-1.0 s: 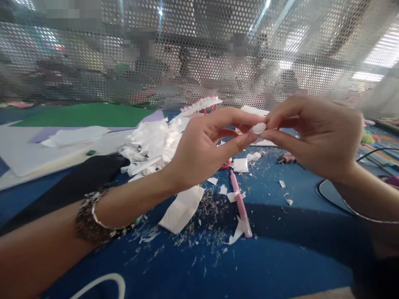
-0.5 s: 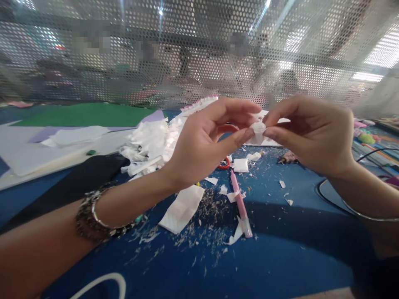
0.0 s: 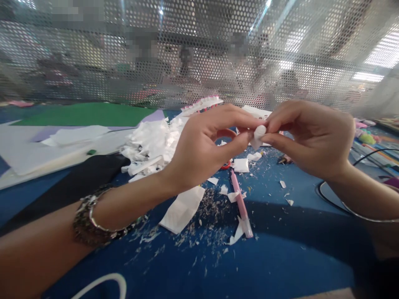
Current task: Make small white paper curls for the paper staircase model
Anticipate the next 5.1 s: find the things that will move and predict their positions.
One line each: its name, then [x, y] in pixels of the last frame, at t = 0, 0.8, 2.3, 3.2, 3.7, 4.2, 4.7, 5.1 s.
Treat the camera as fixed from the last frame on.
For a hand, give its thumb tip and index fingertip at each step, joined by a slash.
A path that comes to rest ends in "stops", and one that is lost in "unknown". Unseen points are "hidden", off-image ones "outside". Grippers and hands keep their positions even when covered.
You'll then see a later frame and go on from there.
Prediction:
small white paper curl: [259, 135] [260, 140] [256, 197] [255, 196] [256, 196] [256, 196] [258, 195] [259, 195]
pink hot glue gun: [286, 159] [286, 159] [301, 150] [284, 171] [284, 171] [284, 171] [289, 163] [293, 159]
left hand: [254, 135]/[271, 132] [257, 145]/[264, 131] [243, 213]/[255, 203] [242, 225]/[255, 203] [243, 224]/[255, 204] [242, 227]/[256, 204] [244, 234]/[262, 205] [241, 238]/[264, 206]
right hand: [262, 138]/[269, 138] [264, 135]/[267, 138] [306, 159]/[313, 156] [289, 184]/[302, 178] [289, 182]/[302, 178] [290, 182]/[303, 178] [294, 177]/[308, 171] [296, 173]/[311, 167]

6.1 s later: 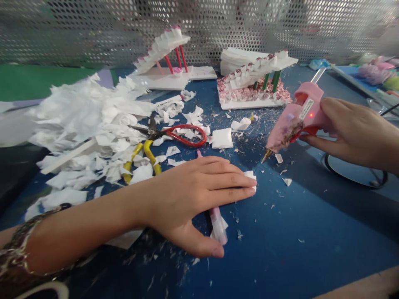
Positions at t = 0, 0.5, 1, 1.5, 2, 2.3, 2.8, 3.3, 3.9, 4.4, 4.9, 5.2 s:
small white paper curl: [251, 179] [251, 188] [249, 184] [221, 184] [228, 204] [228, 206] [228, 200] [230, 203] [230, 205] [229, 198] [216, 182] [215, 171]
pink hot glue gun: [300, 119] [312, 101] [313, 110] [323, 113] stops
left hand: [225, 260]/[258, 196] [244, 184]/[256, 183] [245, 181]/[244, 181] [222, 188]/[214, 185] [225, 202]/[217, 204] [227, 208]/[217, 206] [230, 205]/[223, 198] [231, 209]/[224, 197] [232, 211]/[234, 196] [230, 207]/[229, 197] [225, 192]/[208, 185] [223, 183]/[216, 155]
right hand: [302, 140]/[330, 128] [310, 124]/[336, 115] [312, 120]/[327, 118] [236, 238]/[231, 179] [230, 224]/[227, 194] [235, 216]/[226, 203] [245, 197]/[230, 195] [238, 214]/[227, 206] [237, 216]/[224, 206] [251, 182]/[229, 182] [260, 162]/[243, 169] [259, 166]/[244, 179]

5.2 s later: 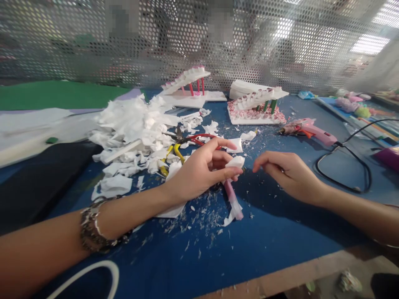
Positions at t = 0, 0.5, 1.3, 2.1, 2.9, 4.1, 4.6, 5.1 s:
small white paper curl: [236, 163] [203, 98] [187, 151] [200, 169] [211, 169] [223, 186] stops
pink marker pen: [231, 193] [231, 193] [231, 193] [225, 189] [265, 185] [267, 182] [268, 147] [260, 142]
left hand: [243, 170]/[236, 153] [203, 101]/[216, 111] [189, 153]/[189, 158] [206, 151]/[198, 177] [210, 160]/[214, 167] [220, 186]/[220, 189] [220, 188]/[211, 190] [216, 188]/[210, 193]
right hand: [264, 163]/[254, 172] [256, 162]/[249, 166] [182, 166]/[191, 155] [224, 174]/[228, 176] [249, 197]/[233, 189] [232, 202]/[235, 188] [224, 180]/[240, 175] [219, 178]/[236, 176]

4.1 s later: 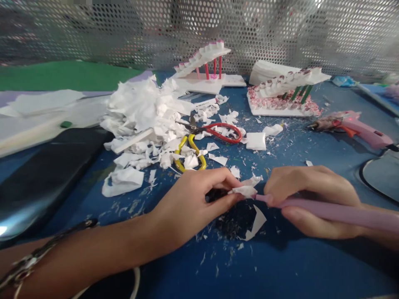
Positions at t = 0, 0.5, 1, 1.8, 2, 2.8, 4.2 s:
small white paper curl: [246, 192] [242, 192] [243, 193] [243, 193] [243, 194] [246, 205] [237, 185]
pink marker pen: [334, 212] [332, 155] [317, 145] [319, 150] [319, 149] [315, 150] [299, 160]
left hand: [243, 193]/[241, 195] [240, 192]/[229, 194] [234, 191]/[228, 197] [234, 190]/[229, 196] [234, 187]/[228, 196] [241, 211]/[239, 215] [230, 186]/[229, 190]
right hand: [265, 224]/[265, 200] [249, 187]/[269, 182] [241, 182]/[263, 182] [241, 185]/[261, 184] [242, 186]/[264, 187] [258, 174]/[266, 176] [250, 171]/[263, 180]

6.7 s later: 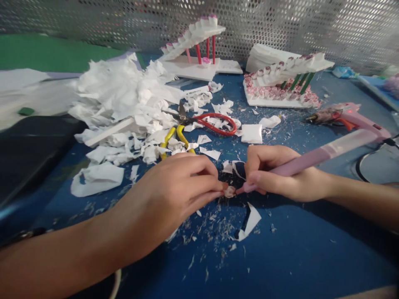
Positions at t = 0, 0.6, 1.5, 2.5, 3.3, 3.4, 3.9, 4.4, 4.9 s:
pink marker pen: [310, 159] [308, 160] [306, 165] [310, 161] [303, 153] [302, 158] [306, 162] [307, 161] [304, 164]
left hand: [222, 187]/[223, 194] [223, 186]/[224, 190] [224, 182]/[222, 186] [220, 186]/[221, 190] [217, 179]/[225, 182] [219, 181]/[223, 184] [221, 181]/[219, 187] stops
right hand: [245, 180]/[257, 186] [244, 182]/[255, 187] [245, 182]/[252, 187] [247, 177]/[257, 186] [254, 162]/[257, 174] [250, 172]/[253, 179] [244, 183]/[252, 190] [246, 179]/[254, 187] [244, 180]/[255, 187]

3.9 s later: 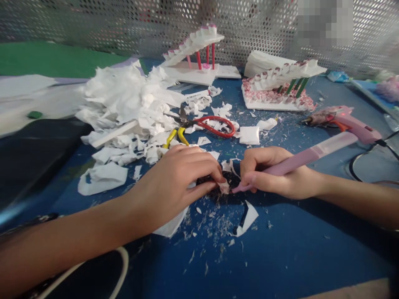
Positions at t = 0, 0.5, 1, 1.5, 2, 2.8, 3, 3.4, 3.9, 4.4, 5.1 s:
small white paper curl: [224, 188] [224, 187] [224, 186] [224, 187] [224, 187] [223, 190] [223, 190] [223, 190] [223, 189] [224, 189] [225, 176]
pink marker pen: [297, 160] [298, 160] [296, 162] [296, 160] [297, 168] [297, 165] [296, 166] [295, 167] [295, 171] [294, 168] [296, 154]
left hand: [219, 180]/[218, 187] [219, 182]/[218, 186] [219, 181]/[217, 187] [218, 182]/[217, 186] [217, 182]/[217, 185] [218, 192]/[222, 195] [217, 188]/[219, 194] [220, 186]/[218, 192] [220, 187]/[218, 192] [220, 185]/[219, 191] [221, 172]/[224, 176]
right hand: [241, 181]/[249, 188] [243, 177]/[250, 185] [241, 178]/[252, 185] [240, 175]/[253, 184] [242, 182]/[250, 186] [239, 188]/[246, 192] [239, 189]/[246, 193] [239, 189]/[248, 191] [239, 192]/[247, 194] [239, 193]/[245, 195] [243, 160]/[252, 170]

